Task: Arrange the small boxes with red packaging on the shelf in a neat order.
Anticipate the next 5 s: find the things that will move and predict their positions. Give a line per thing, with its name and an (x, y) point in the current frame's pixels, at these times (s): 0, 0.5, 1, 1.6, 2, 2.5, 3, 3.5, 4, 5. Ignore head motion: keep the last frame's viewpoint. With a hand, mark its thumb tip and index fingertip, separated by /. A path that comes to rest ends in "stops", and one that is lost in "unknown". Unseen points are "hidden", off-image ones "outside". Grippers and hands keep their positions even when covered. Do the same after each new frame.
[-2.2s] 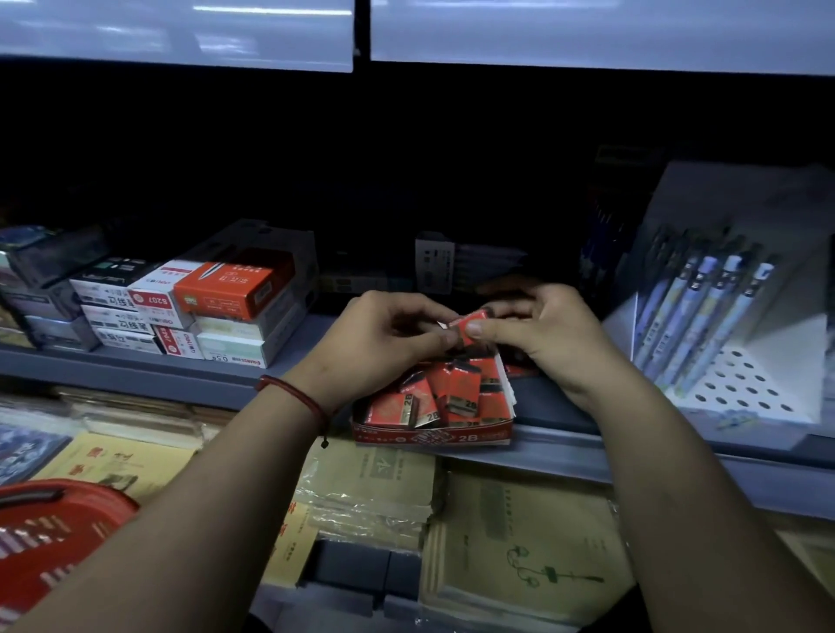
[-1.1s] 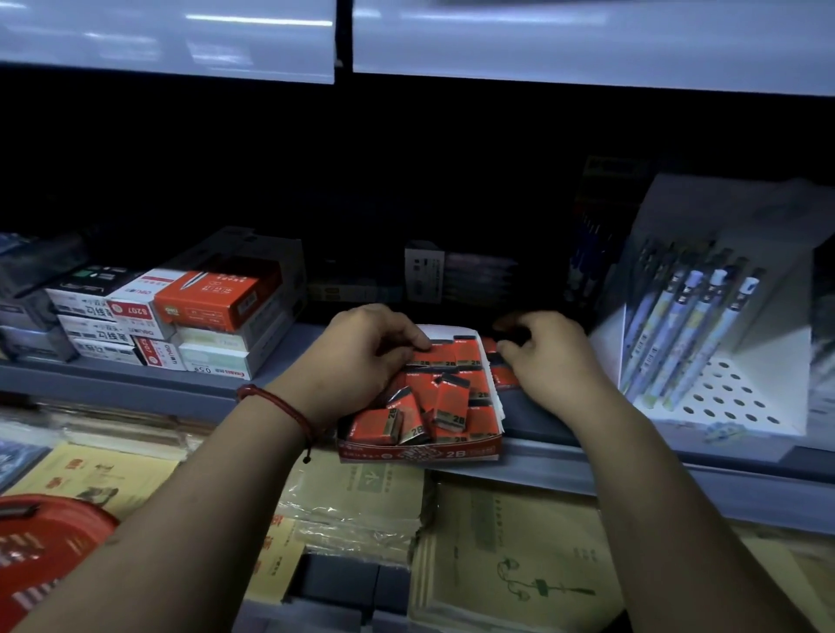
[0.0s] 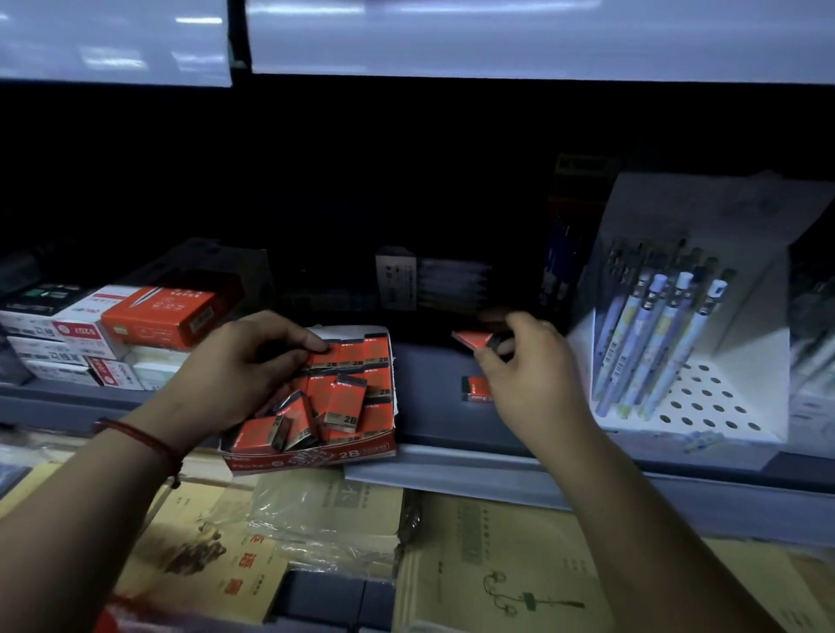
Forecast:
red 2B eraser display box: (317, 407) (328, 408) (404, 415) stops
small red eraser: (474, 339) (466, 380) (432, 329) (394, 347) (374, 352) (371, 351) (367, 348) (367, 353) (367, 353) hidden
small red eraser: (478, 388) (485, 396) (439, 342) (394, 366) (405, 361) (397, 358) (398, 353) (398, 357) (396, 359) hidden
small red eraser: (344, 403) (344, 403) (344, 403) (344, 403) (344, 403) (344, 403) (344, 403) (344, 403) (445, 389) (417, 405)
small red eraser: (299, 419) (299, 419) (299, 419) (299, 419) (299, 419) (299, 419) (299, 419) (299, 419) (383, 418) (376, 390)
small red eraser: (262, 433) (262, 433) (262, 433) (262, 433) (262, 433) (262, 433) (262, 433) (262, 433) (343, 418) (358, 369)
left hand: (305, 353)/(322, 347) (315, 347)/(325, 335) (332, 322)/(350, 313) (374, 363)/(373, 335) (363, 366)/(353, 354) (367, 367)/(376, 334) (369, 372)/(361, 353) (368, 390)/(375, 362) (366, 431)/(379, 379) (384, 368)/(389, 333)
right hand: (485, 348)/(488, 338) (466, 398)/(459, 376) (429, 344)/(430, 314) (398, 369)/(390, 313) (424, 359)/(399, 330) (384, 365)/(406, 355) (375, 365)/(398, 340) (401, 348)/(398, 334) (420, 406)/(422, 367) (412, 412)/(415, 383)

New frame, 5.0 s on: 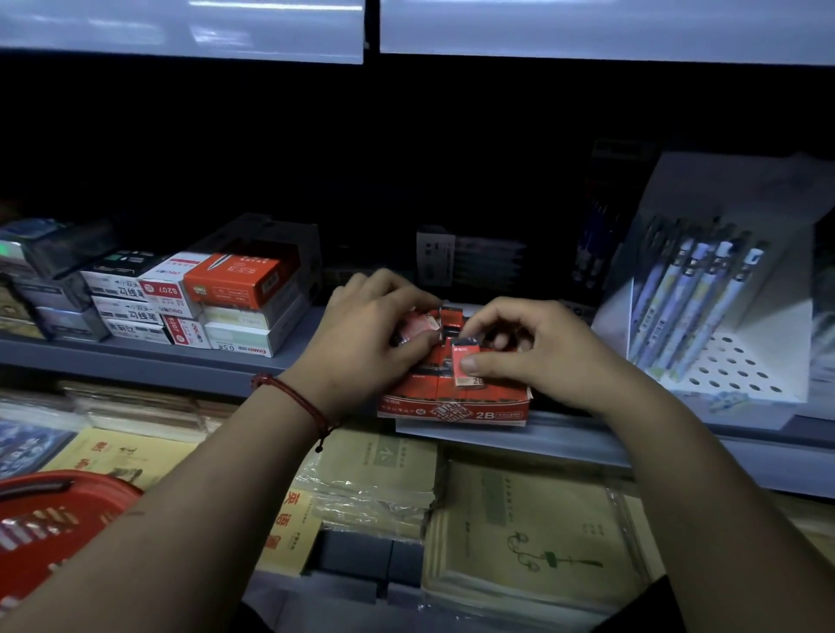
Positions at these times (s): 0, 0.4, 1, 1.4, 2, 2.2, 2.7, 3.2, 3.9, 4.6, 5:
small red eraser: (467, 363) (500, 355) (518, 386) (524, 389) (508, 385) stops
small red eraser: (424, 352) (459, 356) (485, 385) (491, 388) (480, 386) stops
small red eraser: (417, 328) hidden hidden hidden (413, 348) (408, 347) (409, 359) (432, 371) (424, 376) stops
small red eraser: hidden hidden (496, 328) (496, 328) (482, 329) (489, 327) (451, 332) (452, 360) (452, 379) stops
left hand: (437, 329)/(437, 301) (461, 365)/(470, 335) (482, 414)/(490, 356) (493, 416)/(489, 367) (415, 361)/(421, 328) (410, 360)/(409, 336) (395, 364)/(410, 336) (424, 352)/(423, 344) (428, 351)/(431, 349) (441, 417)/(442, 357) (454, 412)/(448, 360)
right hand: (464, 367)/(466, 343) (495, 334)/(502, 333) (505, 361)/(507, 363) (503, 362)/(503, 363) (487, 326)/(481, 318) (480, 331)/(486, 295) (460, 321)/(466, 306) (449, 345)/(447, 343) (449, 366)/(445, 360) (511, 338)/(493, 364) (510, 335)/(493, 360)

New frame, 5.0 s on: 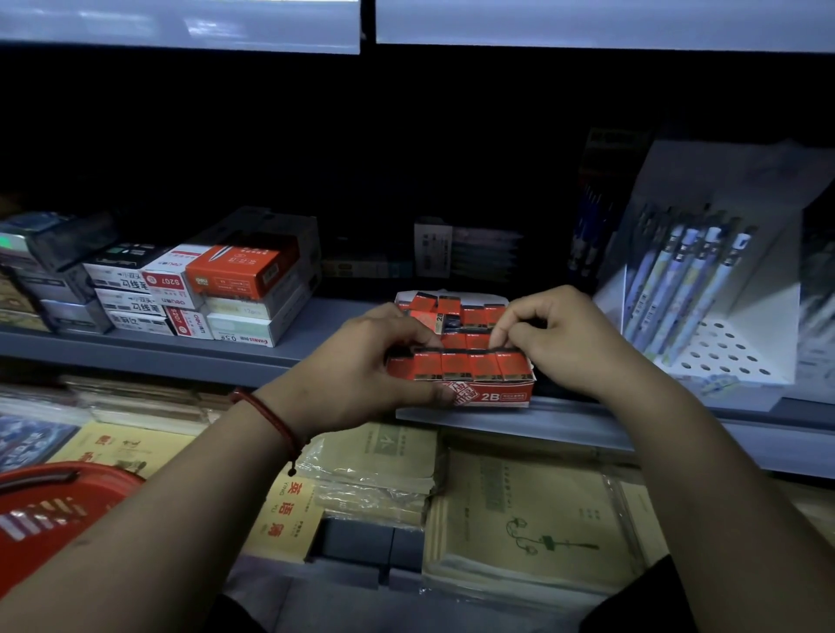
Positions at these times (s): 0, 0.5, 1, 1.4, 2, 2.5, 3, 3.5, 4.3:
small red eraser: (427, 320) (427, 320) (424, 331) (424, 333) (408, 314) (399, 343) stops
left hand: (452, 396)/(446, 347) (446, 380)/(441, 328) (419, 331)/(413, 312) (415, 330)/(415, 300) (402, 297)/(397, 276) (398, 333)/(399, 311) (396, 326)/(408, 318) (401, 311)/(419, 299) (428, 324)/(421, 289)
right hand: (507, 323)/(490, 346) (502, 314)/(483, 333) (436, 318)/(430, 320) (431, 327)/(430, 317) (424, 321)/(436, 322) (426, 312)/(436, 326) (465, 292)/(457, 292) (468, 318)/(452, 307) (450, 329)/(456, 295)

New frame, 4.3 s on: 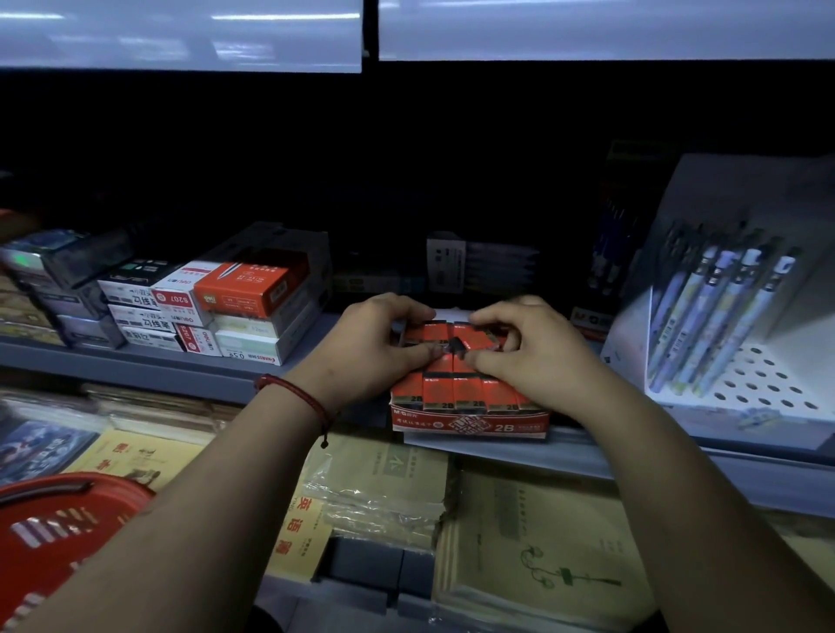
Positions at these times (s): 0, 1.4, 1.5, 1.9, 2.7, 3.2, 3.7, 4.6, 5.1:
left hand: (439, 344)/(432, 307) (493, 353)/(485, 334) (493, 357)/(492, 339) (475, 353)/(493, 332) (374, 279)/(411, 287) (429, 369)/(438, 343) (428, 429)/(428, 353) (441, 427)/(441, 341) (444, 375)/(433, 314)
right hand: (462, 351)/(468, 313) (539, 338)/(511, 347) (541, 337)/(520, 349) (545, 340)/(523, 353) (544, 311)/(523, 308) (512, 353)/(504, 323) (516, 437)/(503, 342) (493, 443)/(481, 335) (490, 389)/(493, 318)

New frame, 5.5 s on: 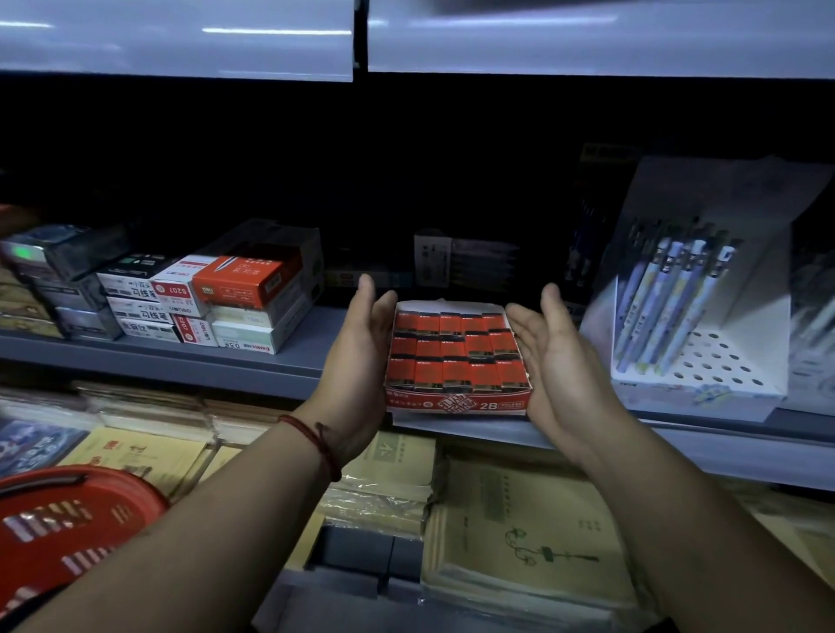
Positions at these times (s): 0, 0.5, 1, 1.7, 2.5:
left hand: (374, 281)/(399, 298) (371, 280)/(400, 295) (417, 297)/(428, 300) (464, 412)/(458, 357) (462, 411)/(458, 357)
right hand: (540, 290)/(502, 307) (516, 295)/(492, 312) (500, 314)/(480, 326) (475, 418)/(471, 322) (473, 412)/(474, 324)

